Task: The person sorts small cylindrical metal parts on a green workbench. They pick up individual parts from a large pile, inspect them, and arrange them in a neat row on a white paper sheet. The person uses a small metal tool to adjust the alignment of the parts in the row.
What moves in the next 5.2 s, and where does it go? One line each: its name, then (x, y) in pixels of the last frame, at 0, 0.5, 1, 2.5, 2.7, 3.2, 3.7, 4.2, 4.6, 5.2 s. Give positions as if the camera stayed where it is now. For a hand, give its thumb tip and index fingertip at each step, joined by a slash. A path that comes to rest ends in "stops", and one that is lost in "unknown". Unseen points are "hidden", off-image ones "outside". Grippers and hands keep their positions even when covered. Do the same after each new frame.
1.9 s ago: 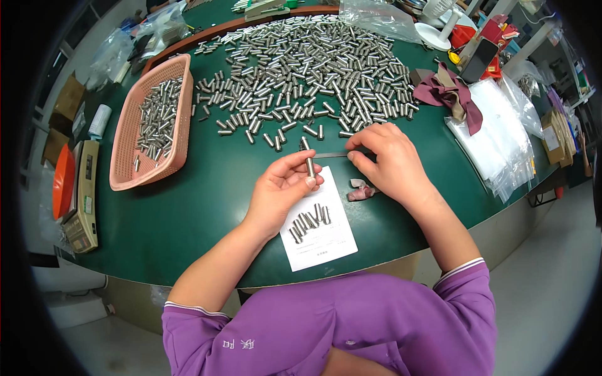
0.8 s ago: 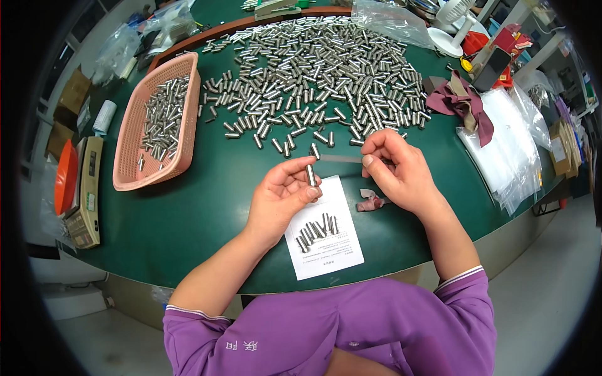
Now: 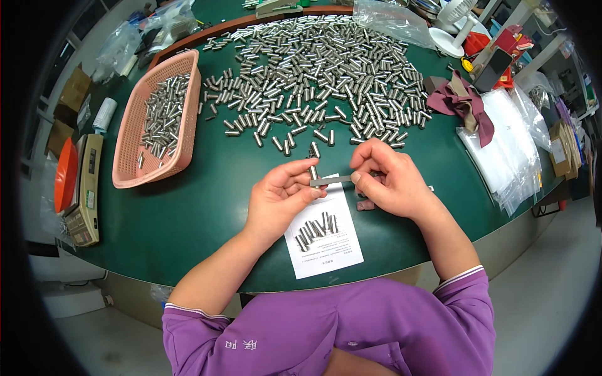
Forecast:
flat grey metal file: (342, 179) (324, 191) (326, 192) (360, 159) (359, 155) (358, 156) (354, 169) (342, 188) (355, 175) (341, 181)
steel cylindrical pin: (314, 176) (319, 183) (322, 185) (316, 181) (316, 183) (315, 184) (314, 181) (316, 186) stops
left hand: (317, 193)/(314, 159) (319, 197)/(319, 166) (320, 199)/(321, 169) (318, 195)/(317, 162) (317, 197)/(316, 166) (317, 200)/(316, 168) (317, 197)/(314, 164) (318, 200)/(313, 174) stops
right hand: (355, 179)/(356, 165) (347, 186)/(349, 172) (347, 187)/(349, 174) (370, 159)/(372, 146) (370, 155)/(372, 143) (368, 156)/(371, 144) (365, 167)/(366, 154) (351, 187)/(352, 173) (368, 174)/(369, 160) (356, 178)/(358, 166)

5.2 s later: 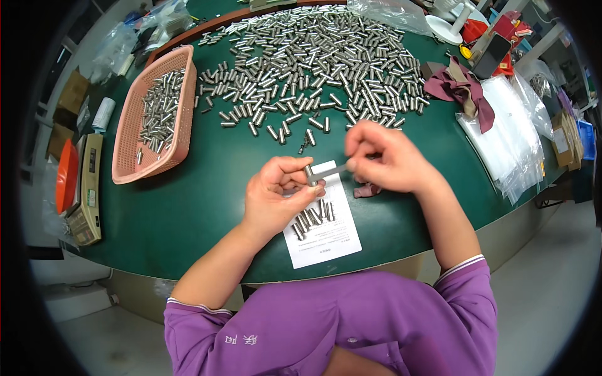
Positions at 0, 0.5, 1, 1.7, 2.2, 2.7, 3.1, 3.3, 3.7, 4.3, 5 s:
flat grey metal file: (338, 169) (332, 166) (329, 166) (335, 153) (343, 148) (337, 161) (318, 176) (324, 176) (336, 168) (334, 169) (347, 152)
steel cylindrical pin: (310, 176) (317, 179) (321, 181) (325, 185) (306, 169) (305, 169) (314, 175) (316, 175) (309, 170) stops
left hand: (316, 190)/(309, 162) (323, 190)/(316, 162) (326, 194)/(318, 169) (324, 201)/(323, 170) (311, 185)/(302, 155) (311, 184)/(302, 155) (316, 191)/(311, 162) (318, 191)/(312, 160) (314, 186)/(305, 155) stops
right hand: (353, 166)/(354, 153) (331, 185)/(331, 157) (325, 185)/(321, 155) (328, 182)/(325, 162) (353, 145)/(352, 155) (349, 161)/(355, 149) (330, 174)/(339, 160) (333, 174)/(341, 160) (343, 168)/(351, 154) (341, 170)/(348, 155) (354, 161)/(359, 142)

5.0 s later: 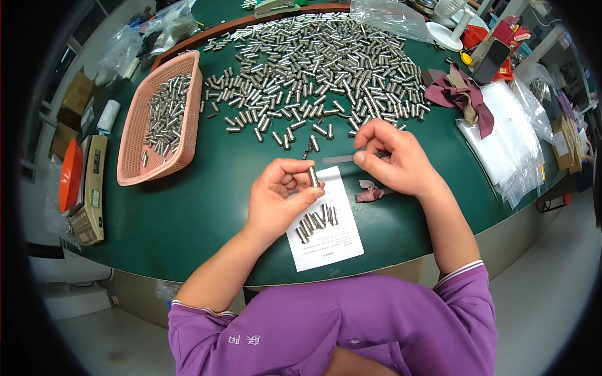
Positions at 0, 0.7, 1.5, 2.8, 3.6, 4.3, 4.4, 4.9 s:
flat grey metal file: (350, 158) (325, 182) (328, 189) (335, 157) (340, 151) (339, 156) (339, 156) (339, 165)
steel cylindrical pin: (313, 178) (328, 195) (339, 204) stops
steel cylindrical pin: hidden hidden hidden hidden hidden (318, 224) (317, 223) (325, 179)
left hand: (317, 192)/(309, 164) (329, 197)/(323, 152) (311, 228)/(304, 195) (305, 222)/(305, 217) (309, 241)/(303, 205) (325, 227)/(325, 203) (324, 227)/(324, 205) (322, 189)/(315, 166)
right hand: (357, 166)/(361, 148) (332, 198)/(326, 175) (354, 205)/(338, 187) (349, 165)/(339, 151) (352, 159)/(345, 146) (351, 164)/(345, 152) (352, 164)/(345, 152) (343, 187)/(336, 166)

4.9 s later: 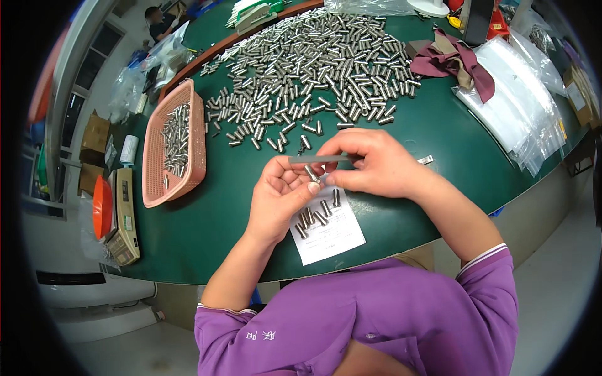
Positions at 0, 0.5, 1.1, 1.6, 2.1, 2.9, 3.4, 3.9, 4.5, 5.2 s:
flat grey metal file: (324, 159) (319, 167) (335, 154) (323, 177) (337, 155) (311, 177) (348, 147) (330, 168) (347, 152) (332, 165)
left hand: (313, 185)/(304, 163) (308, 180)/(309, 175) (308, 180)/(314, 163) (314, 185)/(316, 168) (307, 178)/(309, 165) (315, 181)/(317, 170) (305, 177)/(307, 164) (311, 180)/(314, 165) stops
right hand: (331, 180)/(321, 160) (326, 186)/(314, 168) (342, 153)/(343, 154) (330, 176)/(339, 161) (347, 155)/(355, 139) (320, 174)/(331, 156) (352, 150)/(364, 138) (338, 166)/(350, 157) (349, 152)/(361, 145) (335, 166)/(348, 160)

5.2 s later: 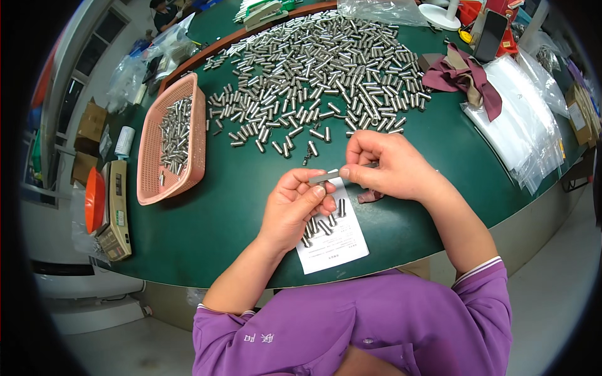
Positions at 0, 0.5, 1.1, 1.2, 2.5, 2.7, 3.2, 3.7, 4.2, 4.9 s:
flat grey metal file: (339, 174) (349, 150) (336, 171) (334, 185) (327, 203) (326, 207) (325, 209) (330, 202) (329, 200) (328, 193)
steel cylindrical pin: (341, 208) (341, 208) (341, 208) (341, 208) (341, 208) (335, 215) stops
steel cylindrical pin: (321, 185) (316, 183) (334, 182) (341, 195) (341, 211) (340, 213) stops
left hand: (317, 186)/(320, 172) (309, 183)/(321, 166) (312, 192)/(306, 161) (304, 213)/(295, 181) (310, 240)/(304, 215) (309, 241)/(303, 218) (301, 239)/(298, 219) (305, 239)/(302, 217) (308, 233)/(301, 216) (308, 232)/(301, 211)
right hand: (343, 175)/(355, 170) (352, 153)/(362, 146) (342, 191)/(340, 176) (345, 200)/(343, 185) (353, 213)/(342, 197) (350, 217)/(337, 200) (347, 217)/(334, 201) (349, 213)/(336, 194) (346, 213)/(335, 194) (342, 200)/(333, 186)

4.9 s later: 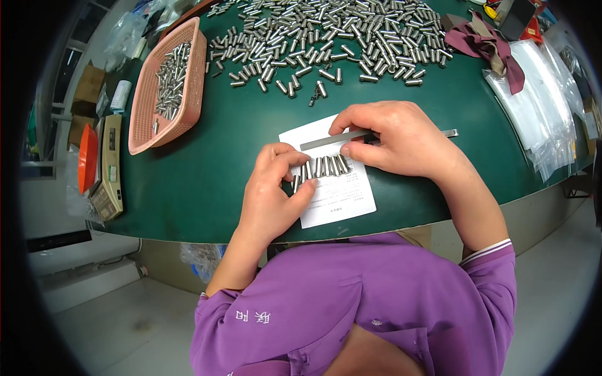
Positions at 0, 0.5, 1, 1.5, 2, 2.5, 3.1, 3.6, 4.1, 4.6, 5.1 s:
flat grey metal file: (336, 138) (334, 129) (330, 133) (335, 117) (335, 120) (333, 127) (328, 144) (352, 125) (351, 130) (353, 127) (323, 151)
steel cylindrical pin: (309, 170) (294, 136) (318, 142) (322, 149) (310, 137) (321, 145) (321, 153) (306, 147) (308, 148) (309, 152) (323, 157)
left hand: (309, 183)/(303, 159) (290, 143)/(290, 124) (306, 142)/(309, 133) (316, 154)/(312, 144) (304, 145)/(296, 137) (317, 153)/(314, 140) (315, 154)/(314, 133) (309, 154)/(310, 134) (309, 156)/(309, 138) (308, 159)/(311, 139) (318, 162)/(317, 142)
right hand: (352, 147)/(343, 131) (344, 138)/(337, 122) (340, 146)/(338, 132) (349, 129)/(346, 123) (334, 144)/(329, 123) (336, 144)/(331, 130) (340, 140)/(345, 139) (359, 127)/(365, 127) (356, 131)/(363, 131) (357, 127)/(363, 128) (340, 146)/(347, 143)

